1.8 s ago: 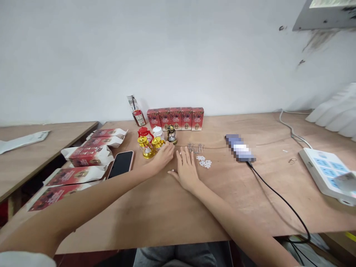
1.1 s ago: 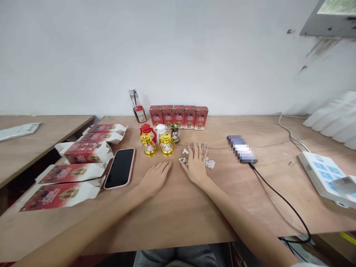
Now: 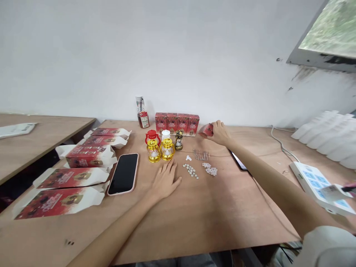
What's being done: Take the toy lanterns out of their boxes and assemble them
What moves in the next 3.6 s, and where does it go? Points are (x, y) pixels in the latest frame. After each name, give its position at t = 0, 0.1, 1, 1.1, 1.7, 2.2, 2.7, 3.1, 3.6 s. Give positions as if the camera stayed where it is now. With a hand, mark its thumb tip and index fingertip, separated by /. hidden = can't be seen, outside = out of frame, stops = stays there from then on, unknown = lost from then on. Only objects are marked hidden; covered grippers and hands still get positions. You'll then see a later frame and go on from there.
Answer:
red printed lantern box: (208, 131) (208, 131) (175, 174) (174, 174) (174, 174) (168, 172) (169, 167) (170, 171) (179, 171)
left hand: (180, 178)/(177, 164) (180, 178)/(177, 164) (165, 171)/(168, 165) (164, 170)/(167, 165) (165, 169)/(166, 166) (156, 163)/(158, 164) (156, 162)/(158, 161) (160, 165)/(163, 164) (168, 181)/(169, 162)
right hand: (205, 135)/(211, 126) (206, 135)/(213, 127) (192, 176)/(187, 170) (193, 176)/(187, 171) (194, 176)/(185, 173) (206, 170)/(199, 161) (197, 178)/(191, 166) (194, 174)/(194, 182) (195, 171)/(195, 173)

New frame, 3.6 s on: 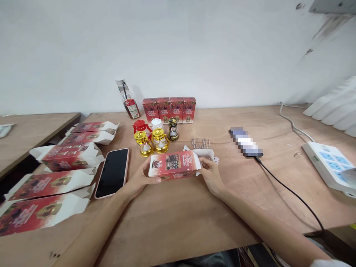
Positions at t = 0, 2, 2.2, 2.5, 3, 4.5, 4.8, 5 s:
red printed lantern box: (174, 165) (180, 183) (182, 175) (191, 170) (208, 161) (36, 133) outside (68, 125)
left hand: (161, 179)/(162, 156) (165, 173)/(160, 177) (162, 170)/(162, 173) (161, 170)/(170, 166) (175, 189)/(175, 166) (55, 194)/(68, 210) (62, 156)/(68, 160) (97, 124)/(102, 125)

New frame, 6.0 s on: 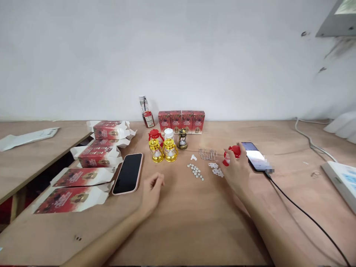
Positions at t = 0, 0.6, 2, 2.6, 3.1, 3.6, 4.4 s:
red toy lantern: (233, 155) (186, 172) (177, 170) (170, 178) stops
small metal wire guard: hidden (190, 174) (217, 160) (214, 154) hidden hidden hidden
small white battery cover: hidden hidden hidden (165, 179) (176, 179) (181, 182) (181, 183)
left hand: (163, 172)/(159, 184) (187, 183)/(181, 176) (169, 166)/(168, 178) (177, 181)/(167, 171) (178, 179)/(178, 170) (182, 181)/(184, 172) (180, 180)/(184, 173)
right hand: (221, 157)/(224, 151) (190, 182)/(192, 175) (219, 158)/(217, 159) (215, 151)/(215, 154) (206, 157)/(208, 154) (181, 184)/(181, 182) (181, 181)/(183, 183)

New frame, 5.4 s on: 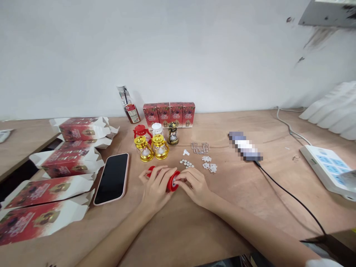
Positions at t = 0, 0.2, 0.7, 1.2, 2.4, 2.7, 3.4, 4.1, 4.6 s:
red toy lantern: (165, 179) (164, 179) (164, 178) (165, 178) (164, 178) (164, 179) (164, 178) (158, 174) (159, 176)
small white battery cover: (175, 182) (175, 182) (174, 180) (175, 181) hidden hidden (177, 179) (168, 174) (171, 177)
left hand: (173, 178)/(177, 170) (173, 179)/(176, 170) (171, 178)/(175, 169) (170, 179)/(177, 170) (172, 178)/(176, 170) (172, 178)/(175, 170) (174, 177)/(175, 169) (166, 174)/(165, 164) (168, 174)/(170, 166)
right hand: (177, 181)/(176, 181) (177, 181)/(176, 180) (177, 180)/(177, 181) (178, 180)/(177, 182) (180, 179)/(179, 181) (179, 181)/(178, 181) (179, 178)/(179, 180) (182, 156)/(185, 162) (174, 172)/(174, 180)

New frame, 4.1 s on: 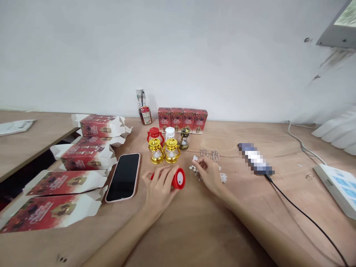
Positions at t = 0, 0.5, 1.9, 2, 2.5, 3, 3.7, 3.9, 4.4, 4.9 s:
red toy lantern: (170, 177) (171, 179) (173, 180) (172, 180) (172, 181) (172, 180) (173, 180) (173, 180) (174, 179) (179, 173)
small white battery cover: (180, 178) (182, 181) (214, 167) hidden hidden hidden hidden hidden hidden hidden
left hand: (177, 178)/(178, 168) (180, 179)/(183, 171) (177, 180)/(181, 166) (178, 180)/(181, 167) (181, 179)/(186, 170) (182, 180)/(187, 170) (182, 179)/(183, 169) (182, 179)/(183, 168) (180, 178)/(187, 168) (185, 169)/(194, 165)
right hand: (193, 162)/(195, 168) (186, 177)/(185, 185) (214, 167)/(214, 170) (205, 169)/(205, 173) (183, 182)/(184, 185) (183, 182)/(184, 188) (184, 181)/(187, 184) (185, 181)/(189, 181) (192, 173)/(187, 175) (195, 172)/(193, 171)

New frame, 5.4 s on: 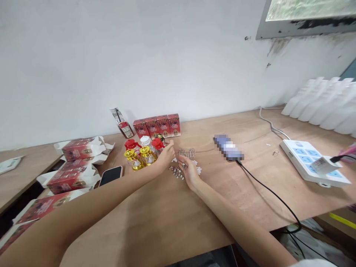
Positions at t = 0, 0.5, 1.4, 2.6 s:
red toy lantern: (159, 147) (161, 150) (163, 155) (163, 155)
red printed lantern box: (174, 125) (174, 125) (174, 125) (179, 147)
left hand: (173, 154)/(177, 152) (171, 161)/(180, 159) (160, 192)/(164, 175) (138, 178)/(147, 168)
right hand: (183, 158)/(180, 157) (180, 159)/(176, 158) (178, 134)/(176, 120) (191, 152)/(198, 142)

